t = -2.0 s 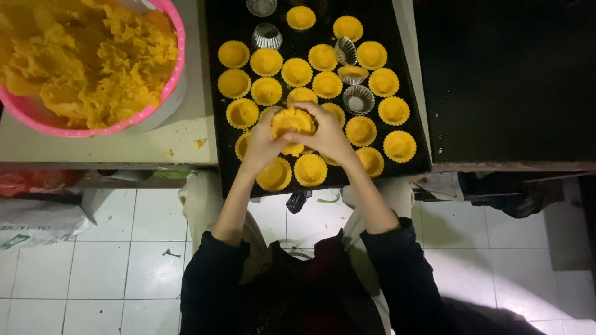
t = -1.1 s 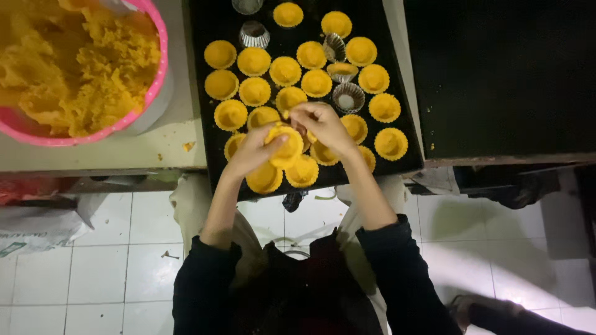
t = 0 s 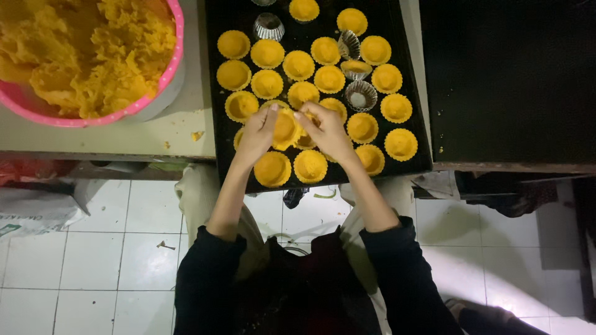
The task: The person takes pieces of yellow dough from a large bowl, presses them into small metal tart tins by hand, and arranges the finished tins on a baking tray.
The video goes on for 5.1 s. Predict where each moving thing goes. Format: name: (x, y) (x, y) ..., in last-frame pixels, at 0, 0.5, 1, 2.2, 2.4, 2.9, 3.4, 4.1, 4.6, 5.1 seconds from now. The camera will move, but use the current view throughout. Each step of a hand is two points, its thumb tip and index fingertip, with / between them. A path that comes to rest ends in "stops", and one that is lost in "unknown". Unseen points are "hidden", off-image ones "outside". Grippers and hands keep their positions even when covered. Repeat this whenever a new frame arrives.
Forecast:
dough-lined tart tin: (283, 128) (286, 128) (280, 120) (282, 122) (285, 124) (287, 122) (284, 121) (289, 131) (288, 145) (287, 147)
strip of yellow dough trimmings: (312, 118) (311, 118) (306, 118) (315, 120) (320, 113) (353, 109) hidden hidden hidden hidden
left hand: (273, 109)/(278, 134) (274, 108)/(281, 116) (265, 107)/(277, 105) (266, 107)/(282, 119) (272, 110)/(282, 108) (276, 105)/(284, 101) (262, 103)/(285, 106) (277, 110)/(288, 115) (287, 113)/(293, 112) (290, 106)/(295, 107)
right hand: (295, 119)/(297, 126) (310, 105)/(302, 120) (291, 120)/(294, 121) (299, 115)/(294, 116) (327, 99)/(311, 109) (377, 70)/(361, 73) (248, 39)/(236, 17) (290, 123)/(295, 122) (286, 136)/(292, 129) (287, 138)/(296, 138)

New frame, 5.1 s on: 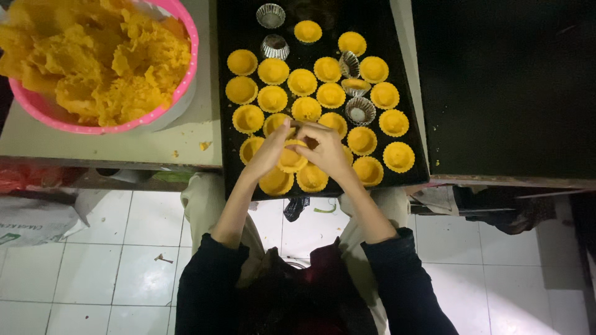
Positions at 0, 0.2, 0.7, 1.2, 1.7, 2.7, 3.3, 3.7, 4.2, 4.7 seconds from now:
dough-lined tart tin: (292, 155) (292, 159) (295, 155) (299, 145) (299, 147) (298, 151) (297, 156) (289, 146) (287, 162) (290, 169)
left hand: (297, 116)/(301, 118) (296, 122)/(310, 128) (296, 113)/(306, 121) (288, 115)/(307, 124) (290, 115)/(308, 118) (291, 115)/(306, 122) (298, 116)/(306, 122) (280, 112)/(296, 116) (280, 118)/(304, 128) (294, 121)/(297, 135)
right hand: (292, 148)/(300, 148) (289, 152)/(296, 149) (293, 148)/(299, 146) (299, 135)/(306, 137) (305, 137)/(308, 137) (299, 144)/(305, 145) (297, 149)/(300, 144) (284, 159)/(293, 129) (301, 152)/(295, 146) (294, 161)/(293, 154)

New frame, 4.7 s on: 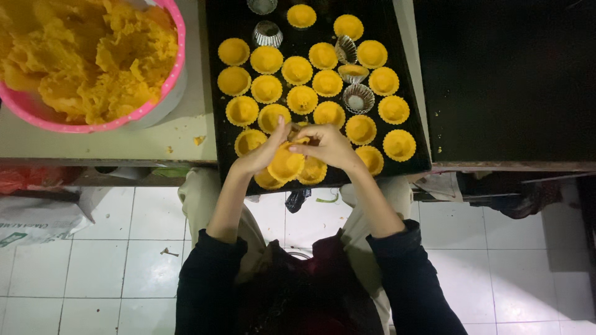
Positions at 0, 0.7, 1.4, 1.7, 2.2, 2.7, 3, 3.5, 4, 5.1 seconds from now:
dough-lined tart tin: (286, 162) (283, 124) (291, 136) (282, 131) (288, 140) (286, 135) (285, 138) (291, 141) (280, 143) (277, 147)
empty fluted metal tart tin: (359, 100) (359, 100) (359, 100) (359, 100) (359, 100) (359, 100) (359, 100) (359, 100) (359, 99) (286, 107)
small lump of yellow dough: hidden (313, 123) (311, 119) (310, 117) (307, 121) (305, 125) (304, 128) (331, 111) hidden hidden
left hand: (287, 112)/(293, 126) (277, 111)/(284, 111) (281, 114)/(291, 120) (275, 111)/(281, 114) (286, 120)/(297, 131) (279, 113)/(287, 120) (278, 114)/(287, 116) (290, 122)/(298, 133) (295, 126)/(292, 127) (282, 115)/(288, 98)
right hand: (289, 153)/(288, 146) (320, 117)/(308, 118) (311, 116)/(304, 119) (302, 125)/(303, 120) (302, 123)/(300, 128) (301, 127)/(301, 133) (294, 142)/(297, 132) (334, 112)/(324, 105) (345, 107)/(350, 106) (292, 129)/(293, 125)

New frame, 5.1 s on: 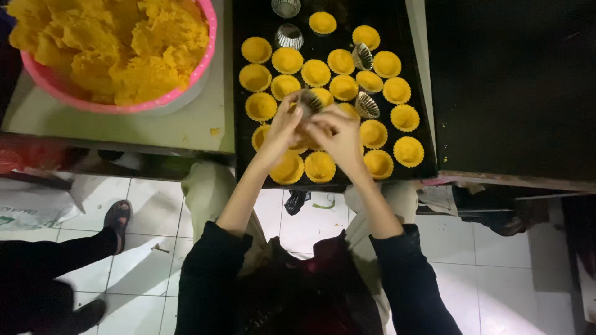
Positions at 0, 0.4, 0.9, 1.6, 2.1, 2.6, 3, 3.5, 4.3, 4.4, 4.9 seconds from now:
empty fluted metal tart tin: (310, 103) (302, 111) (293, 119) stops
small lump of yellow dough: hidden (251, 87) hidden hidden hidden hidden (135, 63) stops
left hand: (305, 111)/(308, 97) (276, 99)/(286, 104) (291, 107)/(298, 109) (285, 113)/(292, 108) (283, 108)/(291, 112) (286, 112)/(291, 114) stops
right hand: (309, 126)/(311, 123) (228, 91)/(217, 76) (106, 58)/(101, 27) (125, 53)/(123, 52) (123, 56)/(117, 46) (155, 63)/(149, 75) (124, 52)/(135, 60) (123, 50)/(131, 56) (123, 52)/(127, 54) (123, 55)/(126, 52) (125, 58)/(134, 62)

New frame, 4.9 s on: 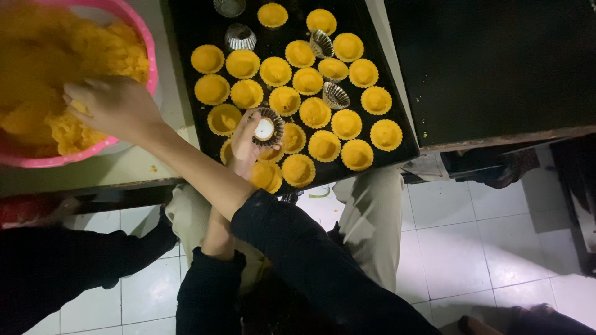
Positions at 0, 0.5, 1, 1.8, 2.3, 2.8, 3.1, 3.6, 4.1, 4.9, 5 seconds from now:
right hand: (62, 100)/(74, 102) (85, 96)/(58, 93) (70, 102)/(75, 103) (59, 99)/(66, 98) (61, 100)/(73, 103) stops

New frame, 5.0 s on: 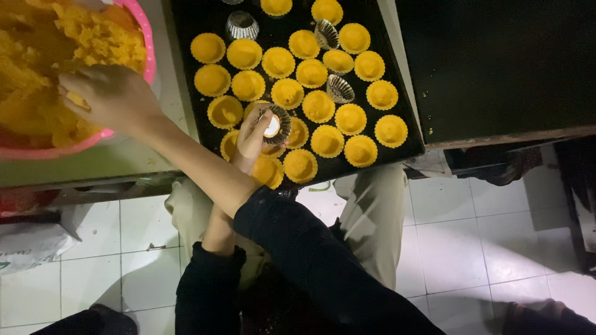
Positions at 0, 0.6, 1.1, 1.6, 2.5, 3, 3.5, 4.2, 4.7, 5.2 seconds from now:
empty fluted metal tart tin: (272, 125) (272, 125) (272, 125) (272, 125) (272, 125) (272, 125) (272, 126) (267, 121) (75, 180) hidden
small lump of yellow dough: (77, 100) (78, 99) (77, 99) (77, 99) (77, 99) (78, 100) (79, 101) (81, 89) (255, 131) (344, 173)
left hand: (269, 116)/(275, 114) (269, 117)/(271, 112) (270, 116)/(275, 118) (270, 115)/(272, 110) (270, 116)/(275, 117) (270, 117)/(270, 112) (271, 118)/(267, 110) (269, 124)/(267, 109) (67, 169)/(77, 172) unknown
right hand: (55, 88)/(66, 93) (57, 91)/(63, 92) (90, 88)/(79, 99) (59, 88)/(69, 96) (57, 92)/(62, 92) (56, 93)/(66, 91) (57, 91)/(62, 90) (50, 83)/(79, 91) (227, 133)/(226, 114) (346, 154)/(353, 167)

